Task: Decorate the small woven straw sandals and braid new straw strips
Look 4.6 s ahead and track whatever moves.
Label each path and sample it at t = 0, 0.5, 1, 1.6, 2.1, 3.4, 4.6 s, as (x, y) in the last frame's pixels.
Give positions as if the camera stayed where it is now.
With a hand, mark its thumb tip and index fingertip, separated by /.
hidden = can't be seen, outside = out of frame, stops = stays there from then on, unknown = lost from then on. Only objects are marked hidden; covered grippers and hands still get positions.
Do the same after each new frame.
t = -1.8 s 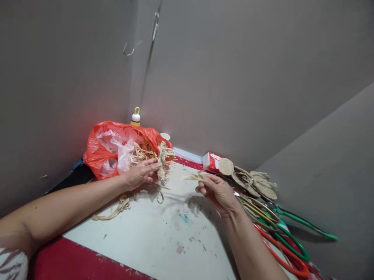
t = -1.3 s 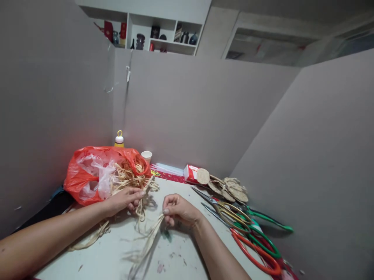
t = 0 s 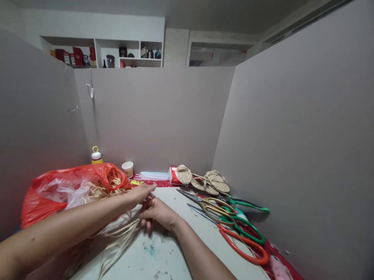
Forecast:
bundle of long straw strips: (129, 232) (123, 234) (127, 226) (130, 221) (129, 218) (156, 215) (122, 237)
left hand: (159, 184)/(158, 193) (145, 201)/(147, 222) (140, 205)/(141, 215) (142, 199)/(142, 210) (142, 199)/(142, 210) (141, 207)/(144, 204) (143, 203)/(142, 209)
right hand: (139, 219)/(142, 218) (136, 213)/(143, 214) (138, 205)/(141, 199) (140, 199)/(143, 208) (142, 198)/(144, 206) (171, 181)/(169, 189) (166, 181)/(169, 178)

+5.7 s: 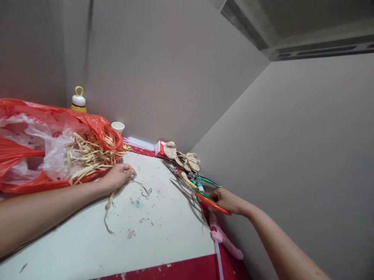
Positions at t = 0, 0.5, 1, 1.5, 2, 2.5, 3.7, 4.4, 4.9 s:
bundle of long straw strips: (114, 193) (114, 193) (82, 170) (104, 172) (109, 173) (110, 171) (112, 171) (117, 197) (118, 198)
scissors with red and green handles: (203, 198) (179, 180) (144, 154) (140, 154) (141, 154) (143, 153) (149, 148) (178, 181) (198, 187)
left hand: (134, 171)/(134, 174) (141, 153)/(141, 160) (99, 102)/(109, 120) (119, 118)/(120, 127) (125, 127)/(124, 129) (126, 122)/(123, 126) (132, 125)/(127, 132) (140, 163)/(139, 172) (143, 165)/(141, 172)

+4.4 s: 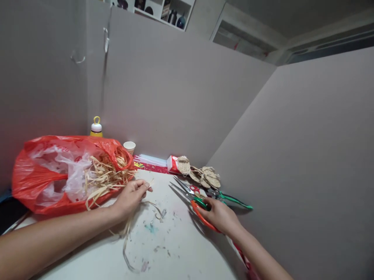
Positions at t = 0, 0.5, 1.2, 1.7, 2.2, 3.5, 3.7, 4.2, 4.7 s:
bundle of long straw strips: (130, 219) (131, 220) (127, 228) (134, 219) (156, 220) (145, 217) (131, 220) (135, 216) (129, 219)
scissors with red and green handles: (196, 202) (222, 210) (218, 208) stops
left hand: (151, 182)/(151, 192) (154, 184)/(152, 192) (156, 187)/(152, 203) (151, 187)/(150, 200) (151, 185)/(156, 178) (158, 193)/(157, 194) (160, 188)/(153, 193) (160, 188)/(161, 195) (159, 186)/(160, 195)
right hand: (196, 204)/(201, 206) (223, 210)/(225, 209) (154, 185)/(145, 180) (154, 177)/(146, 182) (149, 182)/(148, 191) (154, 178)/(145, 176) (153, 180)/(144, 176) (159, 178)/(152, 176) (157, 180)/(156, 180)

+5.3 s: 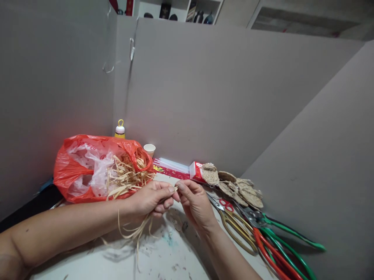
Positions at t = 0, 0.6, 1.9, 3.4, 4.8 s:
bundle of long straw strips: (146, 221) (142, 220) (158, 216) (168, 210) (165, 210)
left hand: (179, 187)/(178, 199) (180, 185)/(177, 199) (176, 192)/(171, 192) (176, 187)/(170, 186) (175, 189)/(169, 188)
right hand: (180, 184)/(177, 186) (178, 185)/(176, 186) (178, 185)/(176, 185) (168, 193)/(175, 198) (166, 198)/(172, 205)

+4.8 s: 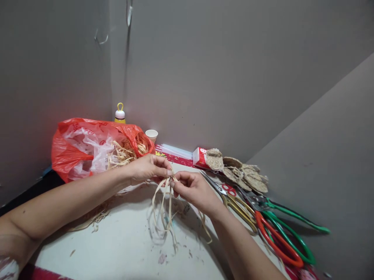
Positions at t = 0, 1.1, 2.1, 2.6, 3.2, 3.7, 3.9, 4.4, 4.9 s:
bundle of long straw strips: (166, 194) (160, 184) (155, 201) (161, 200) (164, 201) (167, 190) (166, 188) (170, 189) (172, 188)
left hand: (178, 174)/(171, 174) (177, 165)/(168, 165) (181, 179)/(175, 180) (177, 179)/(174, 179) (171, 177)/(170, 181) (175, 176)/(170, 175) (178, 176)/(173, 177) (178, 179)/(172, 181) (179, 182)/(172, 180)
right hand: (167, 183)/(173, 190) (174, 179)/(173, 185) (170, 182)/(167, 187) (168, 180)/(170, 194) (165, 181)/(173, 193) (166, 179)/(167, 189) (167, 181)/(170, 191) (168, 185)/(165, 194) (172, 188)/(170, 197)

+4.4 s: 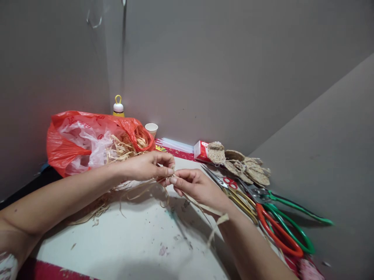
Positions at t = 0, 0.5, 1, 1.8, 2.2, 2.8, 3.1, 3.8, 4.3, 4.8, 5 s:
bundle of long straw strips: (169, 184) (172, 183) (171, 186) (162, 179) (162, 178) (161, 189) (162, 186) (163, 184) (160, 190) stops
left hand: (178, 173)/(172, 175) (179, 176)/(171, 174) (176, 168)/(170, 167) (177, 163)/(165, 163) (180, 164)/(171, 164) (177, 178)/(174, 178) (173, 175)/(171, 173) (166, 173)/(168, 177) (163, 174)/(166, 180) (174, 169)/(169, 172) (176, 163)/(167, 174)
right hand: (168, 179)/(165, 188) (172, 182)/(170, 191) (175, 175)/(171, 177) (167, 186)/(166, 192) (183, 171)/(181, 158) (169, 181)/(173, 196) (168, 178)/(171, 194) (164, 177)/(170, 190) (159, 178)/(168, 192) (166, 175)/(167, 188) (168, 174)/(169, 188)

